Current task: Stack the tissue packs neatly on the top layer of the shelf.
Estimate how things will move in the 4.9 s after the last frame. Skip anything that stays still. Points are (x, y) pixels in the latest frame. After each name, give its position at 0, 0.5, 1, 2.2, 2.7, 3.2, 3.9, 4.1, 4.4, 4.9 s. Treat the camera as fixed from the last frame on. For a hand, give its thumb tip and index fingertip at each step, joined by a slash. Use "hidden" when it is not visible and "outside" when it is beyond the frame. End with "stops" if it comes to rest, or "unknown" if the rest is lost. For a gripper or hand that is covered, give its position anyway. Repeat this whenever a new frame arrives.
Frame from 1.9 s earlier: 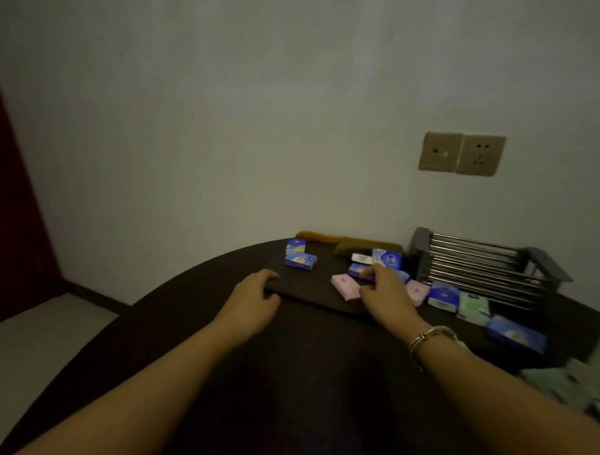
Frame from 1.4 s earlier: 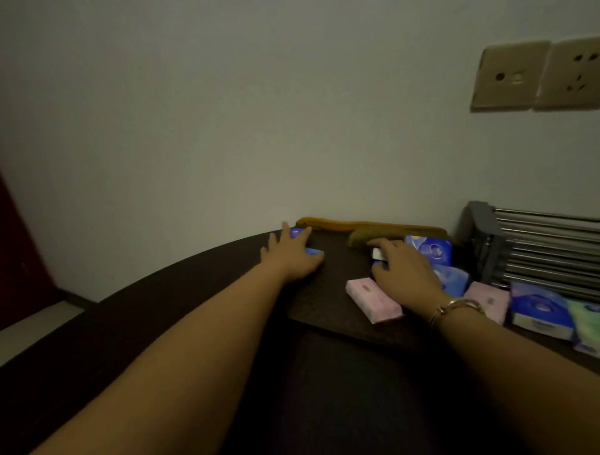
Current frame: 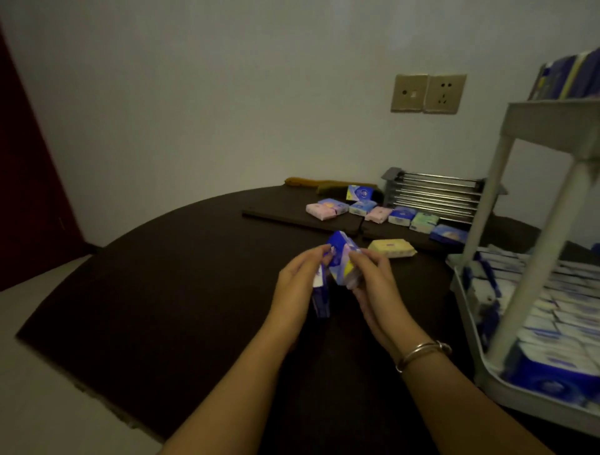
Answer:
bunch of blue tissue packs: (336, 267) (315, 266) (296, 277) hidden hidden hidden hidden hidden hidden hidden
pair of light blue tissue packs: (334, 205) (334, 205) (334, 205) (334, 205) (334, 205) (334, 205) (334, 205) (334, 205) (328, 203) (320, 210)
dark blue tissue pack: (363, 207) (363, 207) (363, 207) (363, 207) (363, 207) (363, 207) (363, 207) (363, 207) (363, 207) (344, 214)
pink tissue pack: (379, 215) (379, 215) (379, 215) (379, 215) (379, 215) (379, 215) (379, 215) (379, 215) (379, 215) (365, 223)
left hand: (325, 252)/(336, 250) (295, 231)/(318, 252) (298, 244)/(315, 255) unknown
right hand: (346, 251)/(352, 248) (316, 278)/(320, 244) (285, 310)/(304, 250) unknown

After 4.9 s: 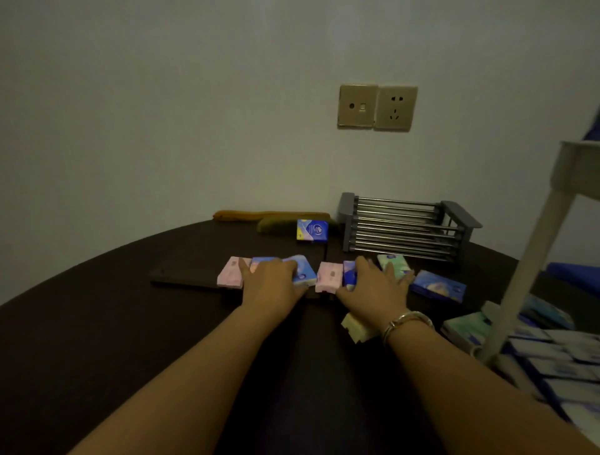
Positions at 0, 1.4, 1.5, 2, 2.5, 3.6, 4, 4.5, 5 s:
pair of light blue tissue packs: (267, 265) (227, 337) (212, 335) (211, 349) hidden hidden hidden hidden hidden
dark blue tissue pack: (301, 269) (246, 300) (245, 293) (249, 269) hidden hidden hidden hidden hidden
pink tissue pack: (329, 277) (300, 345) stops
left hand: (307, 282)/(299, 273) (223, 323)/(209, 311) (200, 317)/(190, 314) (196, 331)/(179, 320) unknown
right hand: (337, 285)/(355, 258) (281, 317)/(284, 286) (253, 309)/(268, 263) (251, 246)/(254, 260) unknown

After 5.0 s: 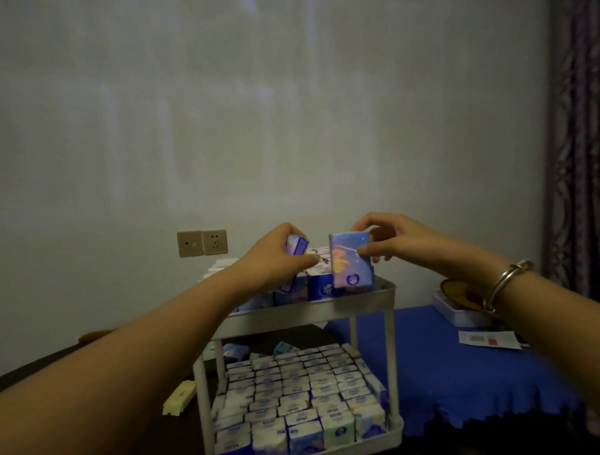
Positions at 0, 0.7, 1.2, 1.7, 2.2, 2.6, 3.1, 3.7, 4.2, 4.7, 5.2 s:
pair of light blue tissue packs: (323, 262) (294, 269) (296, 280) hidden hidden hidden hidden hidden hidden hidden hidden
dark blue tissue pack: (321, 285) (321, 285) (328, 283) stops
blue and yellow tissue pack: (160, 334) (160, 334) (160, 334) (160, 334) (160, 334) (160, 334) (160, 334) (159, 335) (93, 368) (90, 297) (205, 297)
green tissue pack: (208, 349) (208, 349) (208, 349) (208, 349) (208, 349) (208, 349) (183, 352) (183, 352) (151, 360) (119, 324) (279, 272)
light blue tissue pack: (230, 353) (230, 353) (230, 353) (230, 353) (230, 353) (237, 352) (226, 350) (212, 348) (161, 387) stops
left hand: (318, 254)/(306, 240) (301, 251)/(296, 236) (306, 280)/(301, 262) (189, 273)/(203, 263) (45, 411)/(61, 398) (146, 351)/(149, 336) (152, 348)/(152, 330) (155, 338)/(161, 333) (85, 373)/(94, 359) (80, 302)/(69, 264) (198, 303)/(206, 255)
right hand: (355, 249)/(350, 239) (345, 269)/(338, 247) (320, 285)/(313, 270) (242, 316)/(227, 295) (140, 397)/(147, 375) (199, 358)/(224, 341) (188, 347)/(199, 339) (171, 358)/(197, 340) (138, 374)/(161, 348) (88, 331)/(117, 286) (286, 282)/(284, 254)

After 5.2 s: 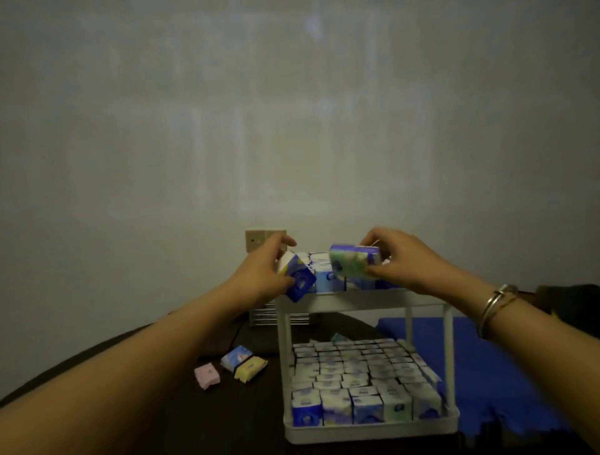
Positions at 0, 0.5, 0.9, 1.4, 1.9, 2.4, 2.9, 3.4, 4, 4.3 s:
green tissue pack: (354, 261) (330, 268) (330, 274) (328, 281) stops
pink tissue pack: (207, 375) (207, 375) (207, 375) (207, 375) (207, 375) (209, 372) (202, 385) (160, 415) (172, 348) (223, 260)
yellow tissue pack: (250, 369) (250, 369) (250, 369) (250, 369) (250, 369) (244, 368) (232, 386) outside (207, 340) (252, 241)
left hand: (292, 280)/(298, 244) (301, 265)/(303, 250) (305, 279)/(308, 264) (285, 282)/(288, 257) (183, 366)/(190, 340) (217, 385)/(217, 362) (210, 387)/(210, 375) (166, 408)/(175, 398) (171, 325)/(179, 330) (233, 258)/(237, 262)
right hand: (361, 268)/(360, 247) (330, 255)/(325, 246) (325, 264)/(319, 253) (326, 296)/(315, 287) (225, 387)/(219, 375) (236, 378)/(243, 358) (231, 394)/(238, 374) outside/(174, 432) (202, 344)/(208, 326) (244, 234)/(249, 223)

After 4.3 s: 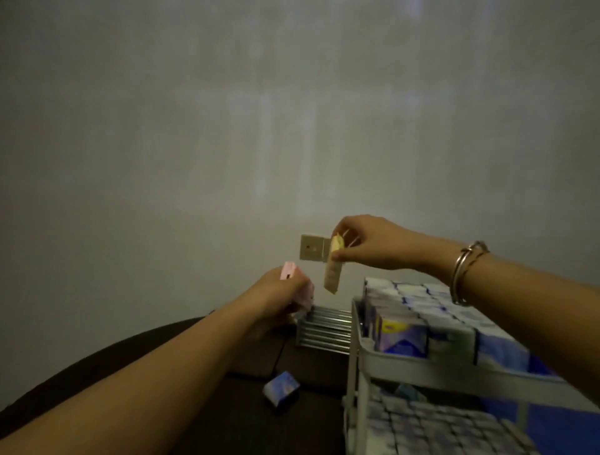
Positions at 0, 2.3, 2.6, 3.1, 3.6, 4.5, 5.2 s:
pink tissue pack: (297, 284) (372, 297) (365, 303) stops
pink tissue pack: (214, 354) (214, 354) (214, 354) (214, 354) (209, 348) (335, 295) (365, 309)
yellow tissue pack: (334, 263) (366, 281) hidden hidden hidden (360, 293) (360, 293)
left hand: (308, 282)/(313, 289) (363, 273)/(370, 293) (273, 285)/(285, 306) (123, 413)/(128, 418) (132, 413)/(129, 414) (348, 299)/(336, 258) (371, 294)/(381, 281)
right hand: (328, 254)/(332, 238) (374, 269)/(370, 289) (332, 262)/(338, 268) (197, 385)/(205, 372) (202, 369)/(196, 352) (368, 275)/(372, 279) (400, 300)/(396, 289)

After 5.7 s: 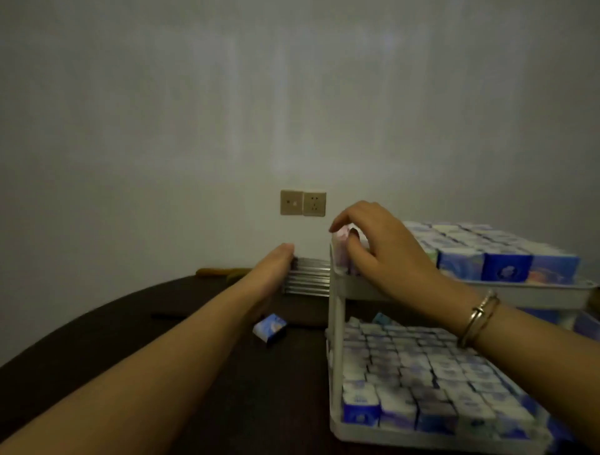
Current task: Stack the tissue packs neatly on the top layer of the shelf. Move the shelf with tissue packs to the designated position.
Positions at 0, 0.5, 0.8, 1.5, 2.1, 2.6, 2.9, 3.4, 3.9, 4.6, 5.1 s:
white two-tier shelf: (450, 338) (450, 338) (450, 338) (387, 354) (161, 348) (144, 328) (128, 330) stops
pink tissue pack: (342, 249) outside stops
light blue tissue pack: (269, 327) (269, 327) (269, 327) (269, 327) (269, 327) (269, 327) (269, 327) (266, 325) (292, 349) (210, 354) (197, 195)
green and blue tissue pack: hidden hidden hidden hidden (340, 341) (340, 341) (340, 341) (334, 337) (325, 358) (275, 362) (249, 226)
left hand: (296, 243)/(310, 253) (277, 331)/(285, 321) (309, 325)/(322, 323) (291, 364)/(297, 365) (11, 400)/(20, 389) (20, 453)/outside (248, 407)/(253, 393) (294, 336)/(280, 312) (295, 358)/(287, 337) (225, 355)/(225, 343) (196, 206)/(197, 187)
right hand: (347, 230)/(332, 228) (353, 349)/(343, 335) (342, 372)/(330, 349) outside/(489, 451) (249, 399)/(247, 397) (236, 386)/(230, 385) (318, 378)/(312, 361) (326, 344)/(332, 319) (317, 359)/(314, 342) (275, 335)/(272, 340) (252, 206)/(252, 210)

